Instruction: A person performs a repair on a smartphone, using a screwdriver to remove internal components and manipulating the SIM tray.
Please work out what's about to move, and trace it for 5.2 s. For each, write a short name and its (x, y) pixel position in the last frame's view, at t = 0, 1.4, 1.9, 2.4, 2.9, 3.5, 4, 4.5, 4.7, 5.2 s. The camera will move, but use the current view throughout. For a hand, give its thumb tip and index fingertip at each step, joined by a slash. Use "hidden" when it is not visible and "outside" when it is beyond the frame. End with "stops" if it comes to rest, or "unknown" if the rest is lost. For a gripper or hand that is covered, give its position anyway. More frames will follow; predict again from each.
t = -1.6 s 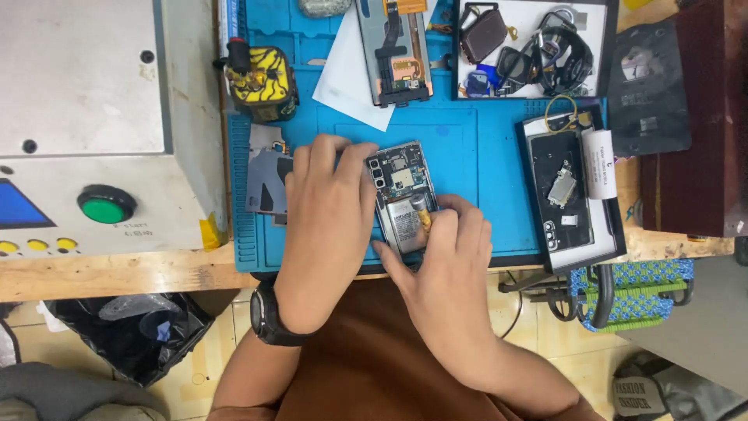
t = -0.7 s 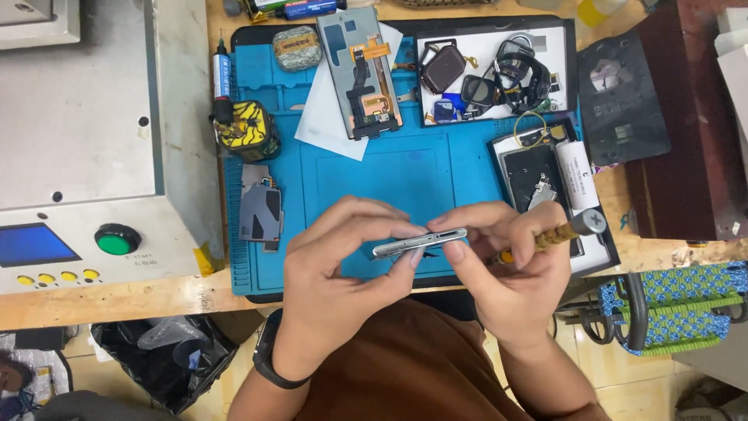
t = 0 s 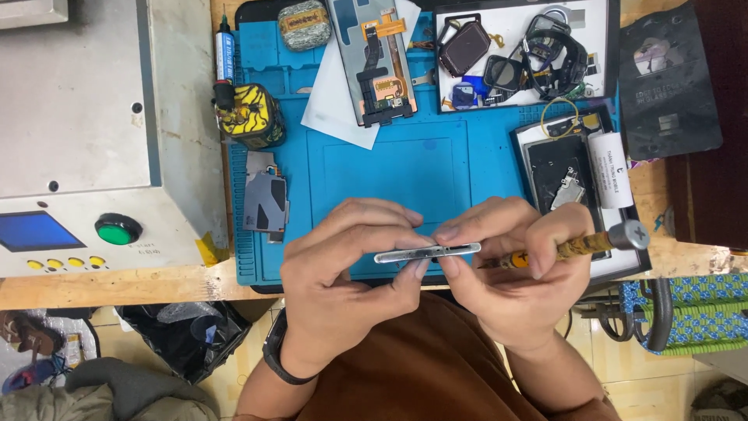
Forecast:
opened silver smartphone: (427, 253) (429, 246) (427, 249) (421, 245) (426, 252) (424, 239) (418, 214) (407, 241) (414, 239) (411, 235)
yellow precision screwdriver: (573, 248) (573, 237) (578, 239) (569, 232) (578, 242) (582, 225) (719, 161) (586, 114) (587, 111) (677, 175)
left hand: (427, 251)/(424, 244) (454, 247)/(448, 228) (456, 247)/(449, 233) (454, 240)/(453, 214) (460, 247)/(462, 238) (450, 237)/(449, 217) (387, 169)/(373, 135) (403, 187)/(405, 165) (407, 185)/(408, 160) (406, 188)/(403, 156)
right hand: (445, 254)/(528, 255) (463, 245)/(535, 247) (460, 253)/(534, 257) (462, 243)/(528, 248) (464, 255)/(536, 264) (491, 250)/(538, 251) (637, 187)/(679, 155) (554, 159)/(629, 65) (552, 156)/(634, 58) (618, 194)/outside

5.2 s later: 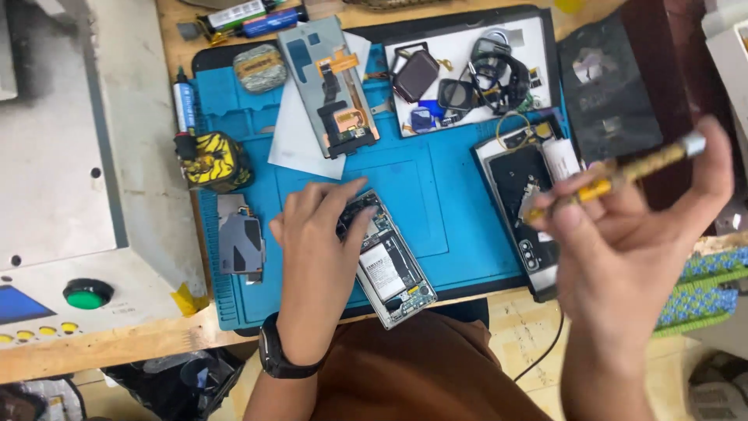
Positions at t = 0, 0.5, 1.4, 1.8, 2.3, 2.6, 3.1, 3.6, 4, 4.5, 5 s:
yellow precision screwdriver: (614, 179) (430, 212) (472, 228) (496, 239) (504, 250) (516, 254) (511, 270) (467, 336) (465, 288) (372, 165) (325, 179)
left hand: (373, 213)/(366, 183) (387, 292)/(355, 271) (396, 294)/(381, 289) (391, 301)/(380, 296) (398, 303)/(380, 289) (396, 298)/(380, 288) (391, 297)/(380, 281) (383, 288)/(383, 269) (380, 285)/(375, 262) (336, 262)/(327, 243) (323, 242)/(320, 233)
right hand: (565, 202)/(709, 129) (417, 242)/(470, 155) (439, 262)/(540, 172) (446, 266)/(590, 194) (447, 269)/(612, 214) (455, 264)/(626, 222) (450, 264)/(617, 263) (412, 302)/(416, 280) (407, 274)/(410, 257) (364, 192)/(378, 136) (323, 197)/(316, 163)

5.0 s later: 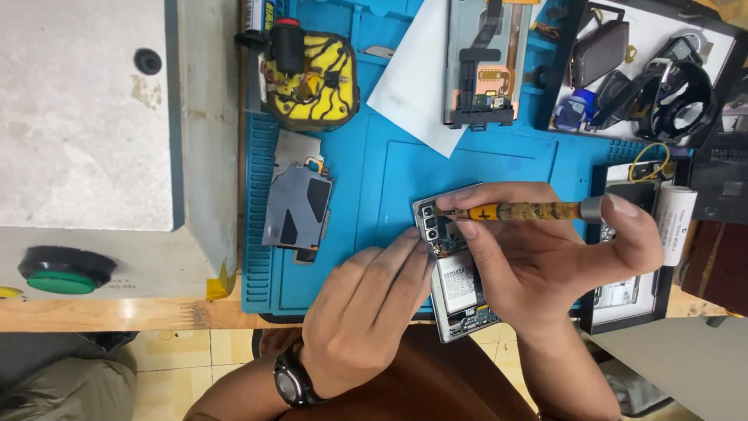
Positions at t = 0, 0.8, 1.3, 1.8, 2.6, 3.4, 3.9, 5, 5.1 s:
yellow precision screwdriver: (524, 212) (477, 244) (472, 233) (457, 242) (454, 247) (670, 245) outside outside outside
left hand: (434, 264)/(428, 249) (423, 262)/(418, 247) (414, 265)/(412, 250) (403, 269)/(410, 254) (405, 271)/(409, 255) (442, 278)/(435, 276) (445, 287)/(448, 284) (440, 292)/(444, 286) (442, 297)/(446, 292)
right hand: (467, 213)/(579, 212) (429, 242)/(513, 245) (424, 256)/(497, 248) (427, 231)/(492, 271) (398, 264)/(490, 273) (426, 222)/(472, 235) (699, 251)/outside (696, 236)/outside (703, 240)/outside

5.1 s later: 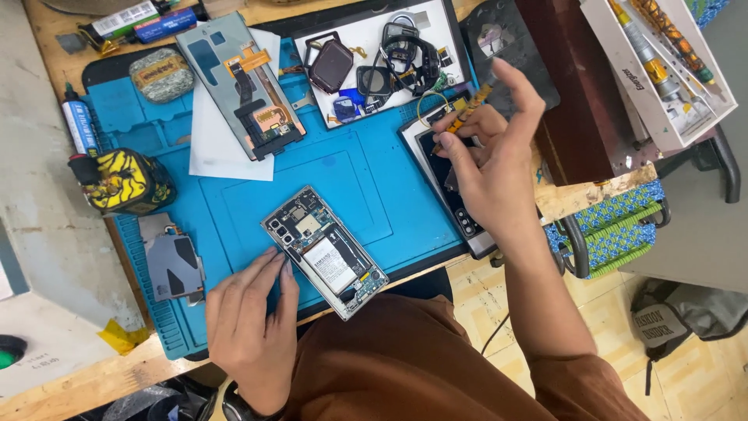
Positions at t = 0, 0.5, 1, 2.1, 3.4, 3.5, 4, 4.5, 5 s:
yellow precision screwdriver: (465, 113) (414, 225) (428, 227) (276, 184) (236, 197) (236, 197) (225, 196) (215, 200) (217, 206)
left hand: (289, 265)/(282, 259) (346, 301)/(314, 283) (322, 296)/(311, 290) (291, 292)/(268, 275) (283, 276)/(265, 264) stops
right hand: (448, 133)/(495, 69) (388, 254)/(485, 169) (394, 260)/(511, 177) (277, 201)/(271, 167) (246, 211)/(218, 189) (244, 213)/(219, 188) (249, 200)/(198, 178) (238, 208)/(190, 190) (240, 212)/(185, 195)

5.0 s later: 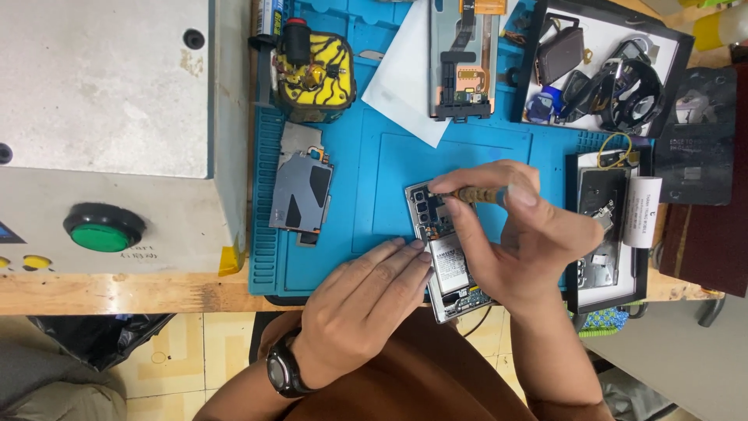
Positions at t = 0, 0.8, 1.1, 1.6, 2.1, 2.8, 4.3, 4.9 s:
yellow precision screwdriver: (477, 194) (470, 198) (479, 183) (478, 182) (479, 179) (490, 181) (498, 191) (488, 192)
left hand: (430, 276)/(426, 258) (430, 272)/(428, 257) (428, 267)/(428, 255) (428, 268)/(427, 251) (427, 270)/(426, 255) (428, 269)/(427, 256) (431, 280)/(430, 267) (438, 291)/(439, 273)
right hand: (453, 198)/(515, 185) (448, 198)/(503, 207) (452, 180)/(522, 188) (465, 177)/(519, 178) (460, 180)/(513, 194) (430, 201)/(540, 176) (445, 185)/(541, 176) (444, 183)/(528, 179)

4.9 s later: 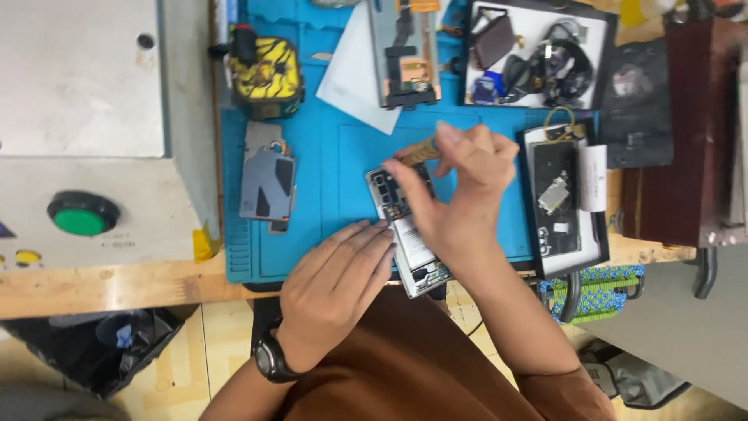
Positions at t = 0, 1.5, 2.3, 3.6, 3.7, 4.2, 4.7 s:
opened silver smartphone: (410, 229) (428, 224) (452, 266) (448, 264) (443, 261) (433, 239) (422, 215)
yellow precision screwdriver: (418, 153) (491, 188) stops
left hand: (392, 252)/(391, 235) (478, 243)/(476, 214) (538, 277)/(542, 256) (526, 262)/(541, 254) (530, 258)/(538, 250) (536, 254)/(537, 239) (484, 208)/(481, 182)
right hand: (387, 155)/(441, 133) (413, 265)/(492, 212) (532, 260)/(526, 244) (537, 268)/(534, 251) (531, 260)/(529, 246) (520, 250)/(528, 234) (475, 224)/(503, 178)

